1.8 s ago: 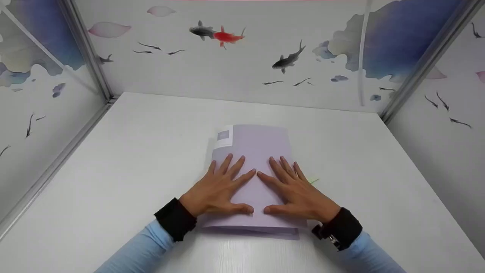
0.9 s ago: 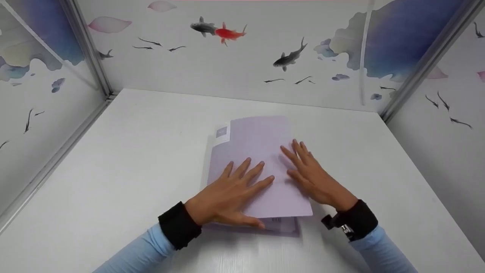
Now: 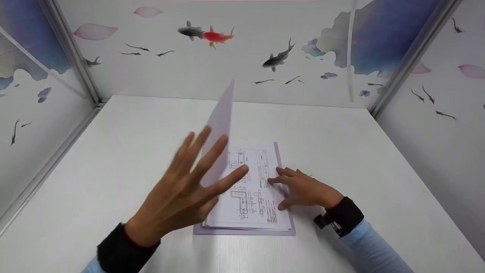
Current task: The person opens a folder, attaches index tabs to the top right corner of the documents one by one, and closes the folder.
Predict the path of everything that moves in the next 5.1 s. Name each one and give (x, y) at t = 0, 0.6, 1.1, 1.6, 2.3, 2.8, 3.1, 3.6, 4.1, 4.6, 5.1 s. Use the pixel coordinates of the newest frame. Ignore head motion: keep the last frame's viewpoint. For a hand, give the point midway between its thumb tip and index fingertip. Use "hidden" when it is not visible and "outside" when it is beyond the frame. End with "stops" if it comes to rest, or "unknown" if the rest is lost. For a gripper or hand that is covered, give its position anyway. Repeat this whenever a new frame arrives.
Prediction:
lilac folder: (220, 171) (193, 181) stops
green index tab: hidden hidden hidden hidden hidden hidden hidden (315, 170) (317, 159) (303, 156) (278, 143)
pad of green index tabs: (306, 181) (306, 181) (306, 181) (306, 181) (306, 181) (306, 185) (303, 184) (305, 183) (301, 179) (293, 181) hidden
left hand: (230, 176) (140, 196) (158, 208) (214, 195) (270, 196) (296, 200) (299, 200) (298, 201) (298, 199) (273, 211) (272, 214)
right hand: (277, 195) (277, 196) (276, 195) (301, 179) (304, 181) (308, 174) (307, 175) (314, 171) (318, 160) (297, 156) (278, 141)

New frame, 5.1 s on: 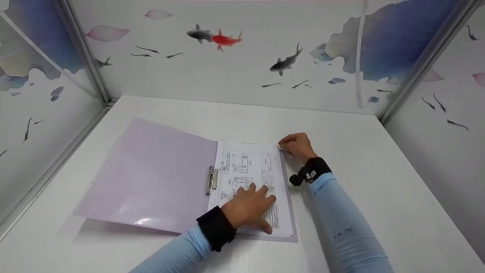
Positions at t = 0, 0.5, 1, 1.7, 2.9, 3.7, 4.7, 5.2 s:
technical drawing sheet: (249, 184) (249, 184) (249, 184) (249, 184) (248, 181) (249, 167) (179, 174) (179, 174)
green index tab: (283, 147) (276, 148) (275, 148) (280, 147) (161, 125) stops
left hand: (275, 218) (275, 218) (274, 218) (274, 218) (264, 214) (261, 180) (230, 190) (240, 187)
right hand: (283, 145) (278, 146) (276, 147) (285, 146) (271, 197) (274, 192) (273, 196) (284, 184)

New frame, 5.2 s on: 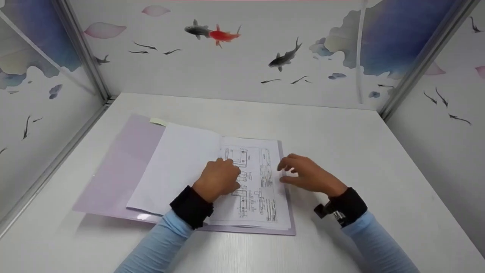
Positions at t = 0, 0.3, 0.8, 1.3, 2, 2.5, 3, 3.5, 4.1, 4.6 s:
green index tab: hidden hidden hidden hidden hidden (304, 178) (319, 167) (318, 162) (281, 143) (274, 142)
left hand: (239, 184) (254, 194) (275, 198) (293, 204) (297, 199) (296, 200) (296, 200) (292, 200) (272, 203) (271, 204)
right hand: (283, 180) (302, 180) (299, 179) (304, 173) (302, 177) (308, 176) (321, 167) (316, 161) (283, 142) (276, 141)

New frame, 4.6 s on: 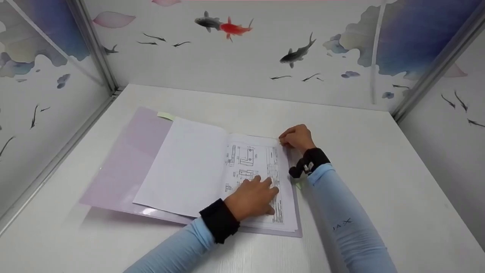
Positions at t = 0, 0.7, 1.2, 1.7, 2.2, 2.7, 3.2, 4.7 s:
technical drawing sheet: (256, 179) (256, 179) (256, 179) (256, 179) (256, 179) (256, 179) (257, 169) (191, 167)
green index tab: (283, 140) (283, 142) (283, 141) (286, 141) (177, 119) stops
left hand: (278, 204) (278, 204) (277, 204) (277, 203) (276, 201) (274, 210) (276, 183) (169, 195)
right hand: (284, 139) (284, 141) (290, 140) (299, 139) (282, 189) (280, 196) (287, 166) (286, 194)

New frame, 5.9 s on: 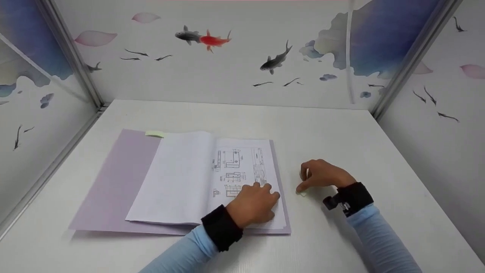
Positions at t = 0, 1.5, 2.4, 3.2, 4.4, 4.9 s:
green index tab: hidden hidden (305, 181) (314, 161) (257, 143) (256, 143)
pad of green index tabs: (304, 192) (292, 193) (299, 189) (291, 191) stops
left hand: (274, 207) (291, 210) (292, 210) (283, 206) (272, 214) (272, 214)
right hand: (303, 186) (297, 188) (307, 180) (309, 162) (268, 142) (268, 143)

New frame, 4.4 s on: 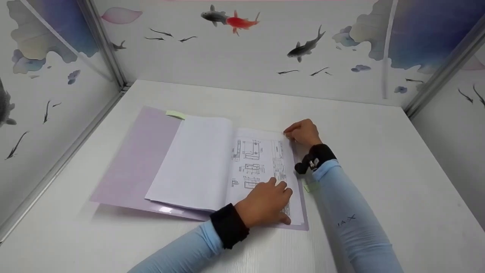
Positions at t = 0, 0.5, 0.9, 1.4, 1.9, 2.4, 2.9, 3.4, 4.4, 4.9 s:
technical drawing sheet: (261, 174) (261, 174) (261, 174) (261, 174) (261, 174) (261, 174) (261, 174) (264, 175) (268, 164) (217, 156)
green index tab: (288, 136) (286, 136) (287, 137) (288, 138) (290, 138) (294, 141) (308, 136) stops
left hand: (290, 209) (290, 209) (290, 209) (290, 209) (291, 209) (291, 211) (291, 211) (291, 209) (247, 192) (196, 191)
right hand: (290, 134) (289, 135) (293, 133) (293, 135) (294, 135) (293, 136) (304, 145) (292, 199) (295, 187) (291, 193)

